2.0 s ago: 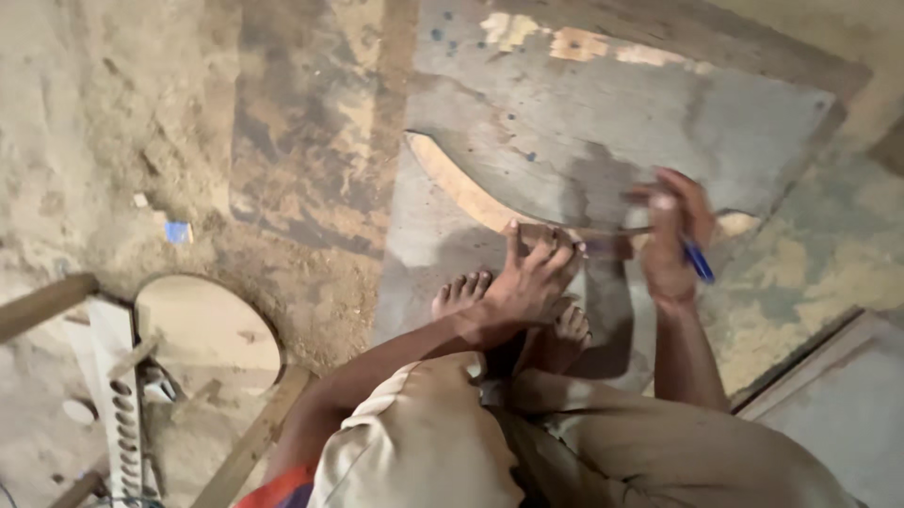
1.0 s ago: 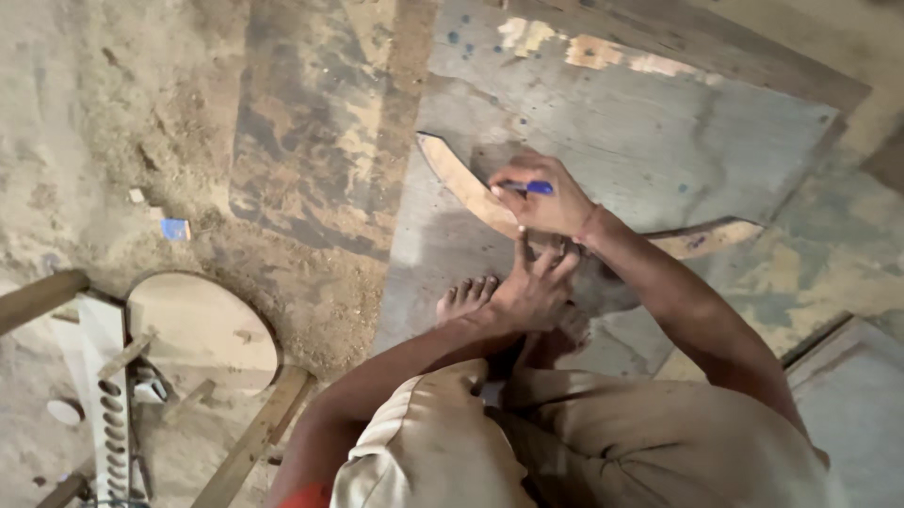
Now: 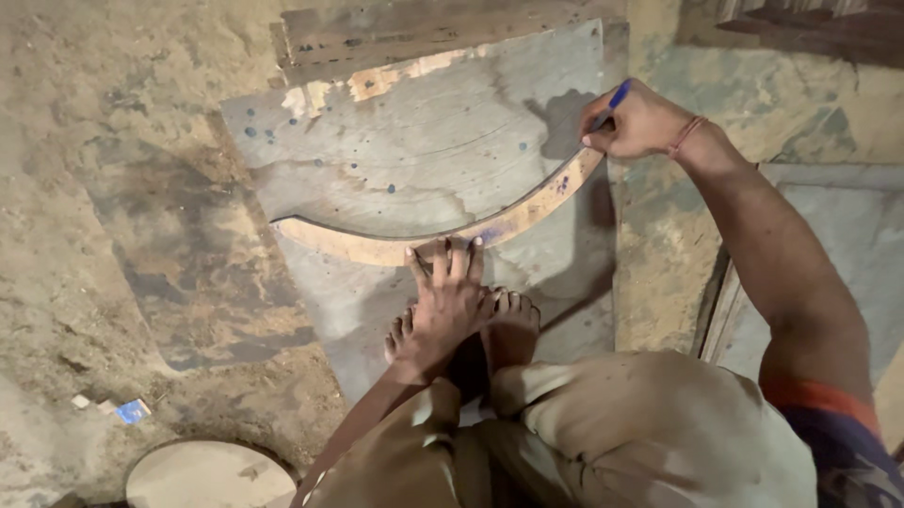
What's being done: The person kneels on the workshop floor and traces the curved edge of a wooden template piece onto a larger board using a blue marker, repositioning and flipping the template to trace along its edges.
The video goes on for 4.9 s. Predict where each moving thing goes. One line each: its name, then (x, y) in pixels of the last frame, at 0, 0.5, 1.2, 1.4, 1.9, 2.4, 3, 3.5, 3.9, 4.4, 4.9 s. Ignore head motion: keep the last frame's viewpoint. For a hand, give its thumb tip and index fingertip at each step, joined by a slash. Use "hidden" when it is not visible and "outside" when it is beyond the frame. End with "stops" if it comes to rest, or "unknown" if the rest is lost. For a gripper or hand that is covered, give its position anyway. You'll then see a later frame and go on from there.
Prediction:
curved wooden template: (452, 240) (450, 239) (470, 238) (476, 238) (471, 236) (455, 248) (463, 245) (460, 245) (452, 248) (457, 262) (457, 275)
blue marker pen: (607, 109) (684, 120) (387, 343) (316, 310) (334, 309) (559, 258) (641, 184) (593, 259) (615, 192) (619, 213) (614, 230)
left hand: (492, 296)/(475, 240) (488, 304)/(473, 245) (481, 240)/(457, 225) (497, 239)/(475, 222) (493, 240)/(465, 224) (473, 241)/(454, 226) (459, 226)/(482, 234) (463, 222)/(491, 223) (328, 240)/(266, 225) (333, 255)/(272, 231) (354, 278)/(284, 260)
right hand: (591, 141)/(585, 133) (638, 138)/(637, 134) (372, 323)/(347, 296) (317, 297)/(291, 271) (339, 307)/(319, 272) (544, 259)/(541, 235) (619, 162)/(624, 151) (570, 236)/(569, 228) (598, 168)/(615, 143) (598, 188)/(616, 167) (598, 205)/(613, 186)

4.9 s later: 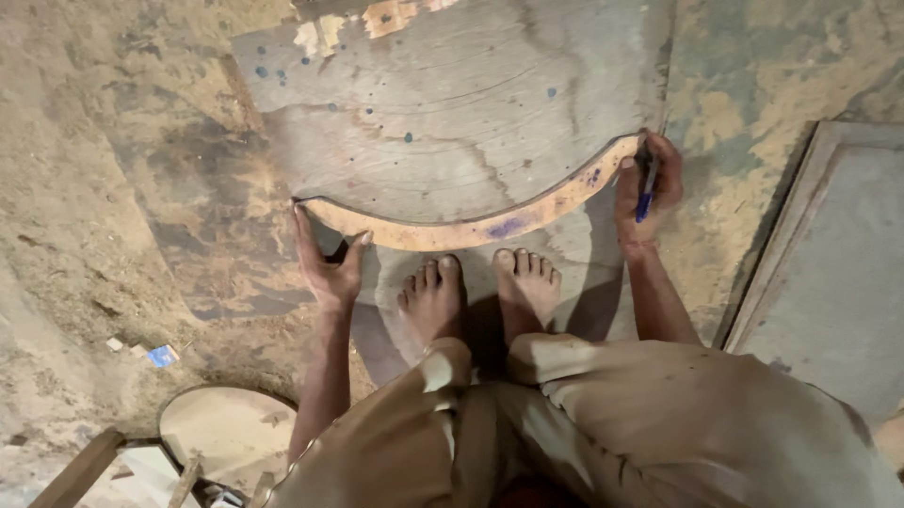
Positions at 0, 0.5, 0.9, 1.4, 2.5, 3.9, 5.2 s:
blue marker pen: (647, 188) (643, 189) (641, 189) (644, 188) (639, 190) (635, 200) (473, 220)
left hand: (369, 233)/(298, 210) (369, 236)/(298, 209) (369, 238)/(298, 213) (368, 236)/(303, 216) (370, 237)/(300, 211) (499, 280)/(480, 237) (498, 291)/(477, 243)
right hand: (631, 159)/(650, 139) (624, 163)/(646, 140) (619, 162)/(648, 139) (622, 160)/(651, 137) (611, 164)/(647, 136) (623, 162)/(631, 130) (460, 231)/(454, 221)

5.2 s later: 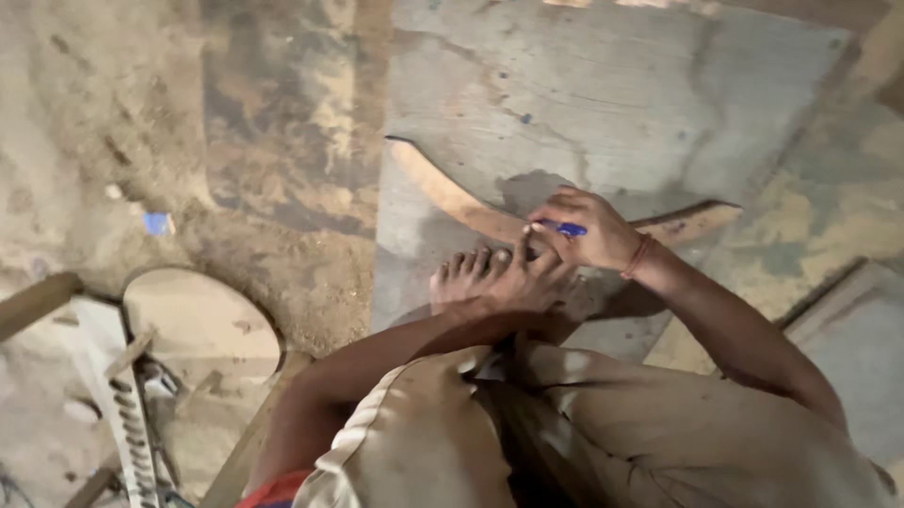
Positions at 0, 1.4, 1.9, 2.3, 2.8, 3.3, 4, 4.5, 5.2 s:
curved wooden template: (544, 236) (549, 236) (551, 232) (582, 242) (549, 238) (554, 234) (558, 235) (547, 230) (547, 241)
blue marker pen: (557, 227) (844, 217) (650, 291) (642, 288) (644, 301) (535, 261) (386, 206) (533, 299) (764, 265)
left hand: (559, 307)/(553, 252) (563, 305)/(579, 254) (543, 268)/(558, 251) (577, 310)/(616, 309) (579, 236)/(584, 224) (608, 242)/(585, 214) (593, 220)/(596, 215) (581, 229)/(571, 221) (593, 238)/(598, 235)
right hand: (539, 232)/(537, 221) (790, 221)/(793, 209) (635, 278)/(656, 258) (630, 276)/(645, 254) (634, 277)/(645, 258) (470, 288)/(468, 270) (389, 198)/(378, 169) (530, 301)/(527, 279) (753, 237)/(755, 228)

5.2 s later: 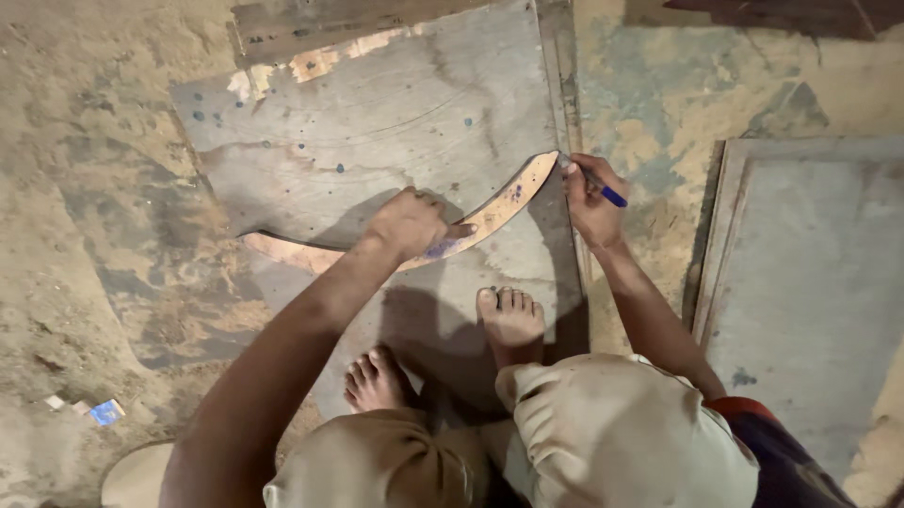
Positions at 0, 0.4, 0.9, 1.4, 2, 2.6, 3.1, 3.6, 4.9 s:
curved wooden template: (421, 257) (422, 256) (415, 256) (414, 254) (422, 287) stops
blue marker pen: (597, 185) (544, 248) (570, 195) (564, 197) (564, 236) (564, 234) stops
left hand: (453, 234)/(465, 231) (449, 231)/(466, 230) (307, 227)/(279, 199) (283, 253)/(228, 237) (311, 295)/(249, 278) (312, 294)/(253, 276) (308, 292)/(244, 273) stops
right hand: (573, 167)/(572, 160) (528, 230)/(528, 217) (556, 175)/(573, 150) (541, 176)/(563, 152) (545, 211)/(564, 189) (543, 212)/(561, 190) (537, 215)/(559, 192) (543, 213)/(561, 192) (532, 212)/(558, 190)

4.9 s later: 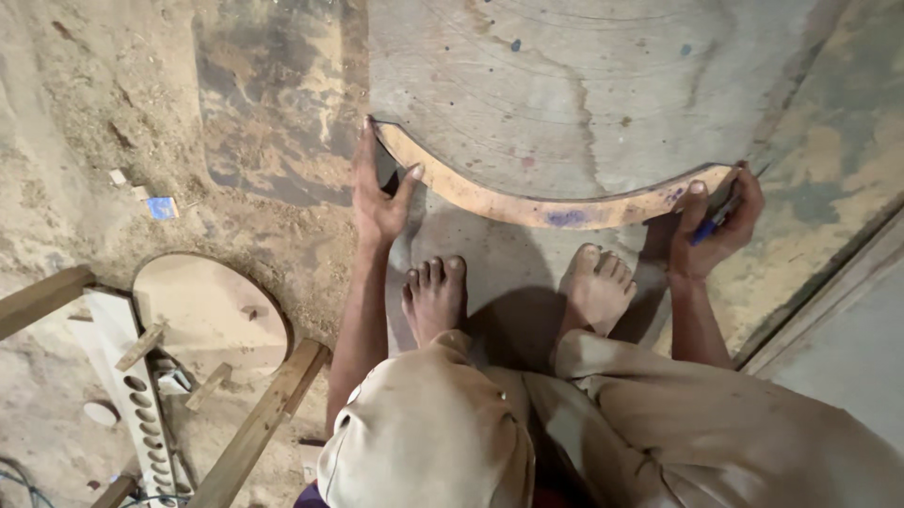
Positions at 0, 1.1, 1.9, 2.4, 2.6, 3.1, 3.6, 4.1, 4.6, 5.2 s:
blue marker pen: (713, 220) (734, 239) (411, 107) (539, 191) (605, 192) (756, 138) (824, 143) (662, 251) (610, 314) (372, 190)
left hand: (421, 168)/(365, 123) (569, 280)/(567, 231) (566, 256)/(563, 221) (562, 267)/(580, 240) (570, 269)/(576, 227) (570, 269)/(561, 215) (560, 267)/(562, 214) (547, 234)/(548, 213) (580, 213)/(571, 170) (578, 206)/(586, 185)
right hand: (700, 186)/(741, 173) (719, 181)/(719, 153) (389, 121)/(386, 113) (516, 195)/(512, 188) (594, 200)/(587, 195) (728, 163)/(716, 157) (780, 163)/(778, 158) (651, 236)/(650, 215) (580, 282)/(584, 274) (376, 163)/(360, 142)

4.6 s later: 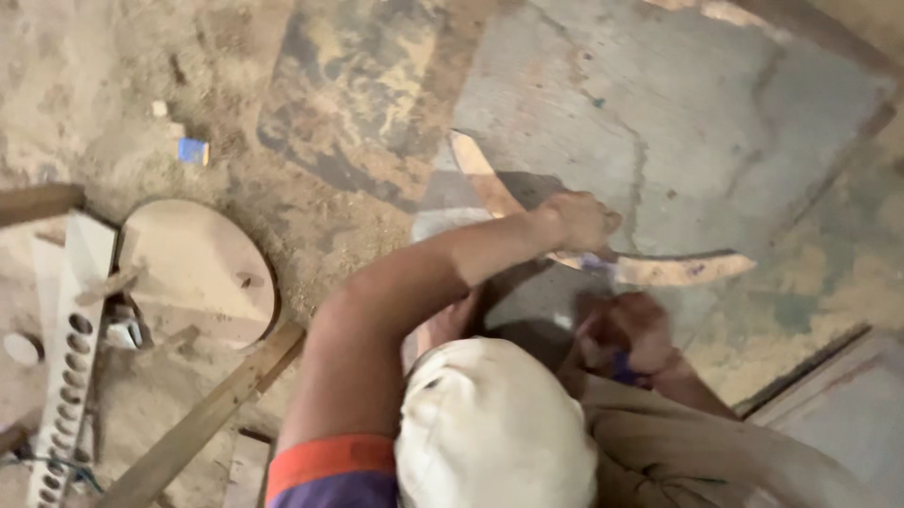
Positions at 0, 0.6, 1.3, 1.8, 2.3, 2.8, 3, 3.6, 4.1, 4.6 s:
blue marker pen: (621, 363) (433, 190) (572, 328) (738, 329) (774, 317) (645, 332) (673, 343) (607, 371) (585, 401) hidden
left hand: (614, 263)/(610, 223) (609, 257)/(618, 241) (588, 250)/(598, 260) (580, 256)/(621, 260) (579, 258)/(618, 258) (591, 243)/(620, 260) (593, 246)/(616, 260) (581, 244)/(592, 253) (578, 260)/(596, 249) (667, 387)/(685, 359)
right hand: (599, 326)/(604, 320) (445, 167)/(439, 143) (569, 315)/(564, 282) (724, 307)/(729, 293) (769, 287)/(773, 279) (648, 309)/(659, 298) (668, 311)/(669, 301) (577, 350)/(573, 336) (601, 416)/(596, 401) (722, 340)/(713, 323)

